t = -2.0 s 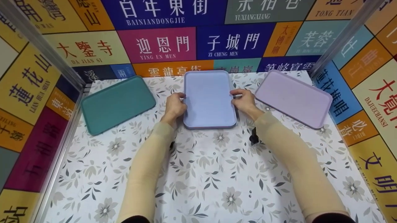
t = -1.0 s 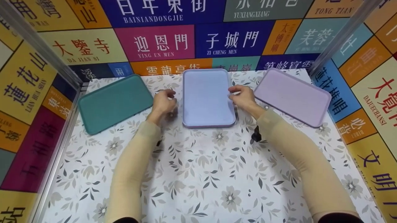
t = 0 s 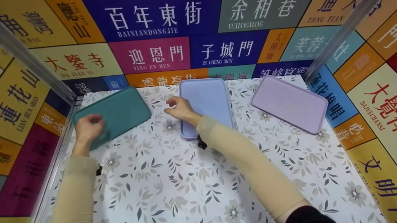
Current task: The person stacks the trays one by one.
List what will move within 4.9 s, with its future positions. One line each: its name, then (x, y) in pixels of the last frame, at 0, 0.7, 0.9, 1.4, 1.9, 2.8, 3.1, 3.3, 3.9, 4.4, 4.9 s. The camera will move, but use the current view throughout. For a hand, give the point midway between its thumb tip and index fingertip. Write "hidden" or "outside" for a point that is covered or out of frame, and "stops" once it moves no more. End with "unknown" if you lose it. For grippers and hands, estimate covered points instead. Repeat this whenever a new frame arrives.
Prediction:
teal green tray: (113, 116) (113, 116) (113, 116) (111, 118) (113, 118) (118, 109) (123, 104) (127, 104) (134, 105) (138, 102) (135, 107)
left hand: (108, 116) (78, 131) (76, 133) (81, 128) (82, 129) (88, 119) (95, 116) (97, 116) (104, 115) (110, 114) (101, 107)
right hand: (170, 104) (146, 105) (144, 104) (148, 105) (150, 105) (161, 95) (166, 93) (161, 99) (152, 109) (158, 108) (161, 108)

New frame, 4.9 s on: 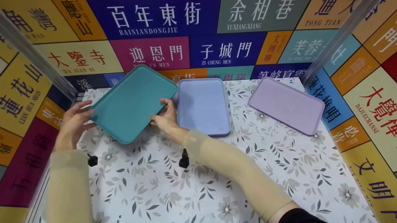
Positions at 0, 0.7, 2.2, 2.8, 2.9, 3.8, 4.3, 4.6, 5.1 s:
teal green tray: (133, 103) (139, 115) (186, 101) (203, 104) stops
left hand: (101, 103) (118, 107) (164, 97) (181, 102) (183, 103) (183, 102) (184, 103) (186, 102) (195, 97)
right hand: (159, 105) (169, 108) (215, 91) (230, 95) (231, 96) (229, 96) (230, 98) (232, 99) (248, 99)

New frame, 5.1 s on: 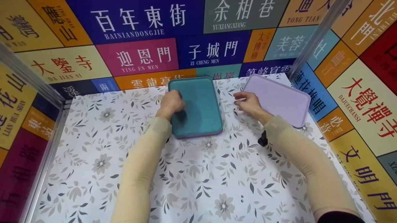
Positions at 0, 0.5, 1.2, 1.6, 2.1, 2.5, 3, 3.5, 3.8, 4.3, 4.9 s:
lilac pink tray: (275, 101) (275, 101) (275, 101) (275, 101) (275, 100) (275, 100) (275, 100) (275, 95) (271, 93) (263, 86) (263, 84)
left hand: (186, 97) (210, 91) (235, 90) (240, 90) (245, 92) (245, 93) (244, 93) (245, 91) (241, 89) (235, 87) (235, 88)
right hand: (238, 96) (263, 90) (296, 93) (307, 100) (309, 106) (308, 108) (310, 105) (312, 100) (308, 97) (304, 95) (275, 98)

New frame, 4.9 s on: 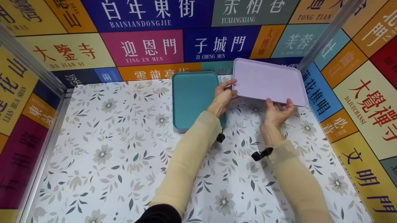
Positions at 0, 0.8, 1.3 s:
lilac pink tray: (269, 82) (267, 83) (261, 85)
left hand: (241, 85) (240, 89) (220, 75)

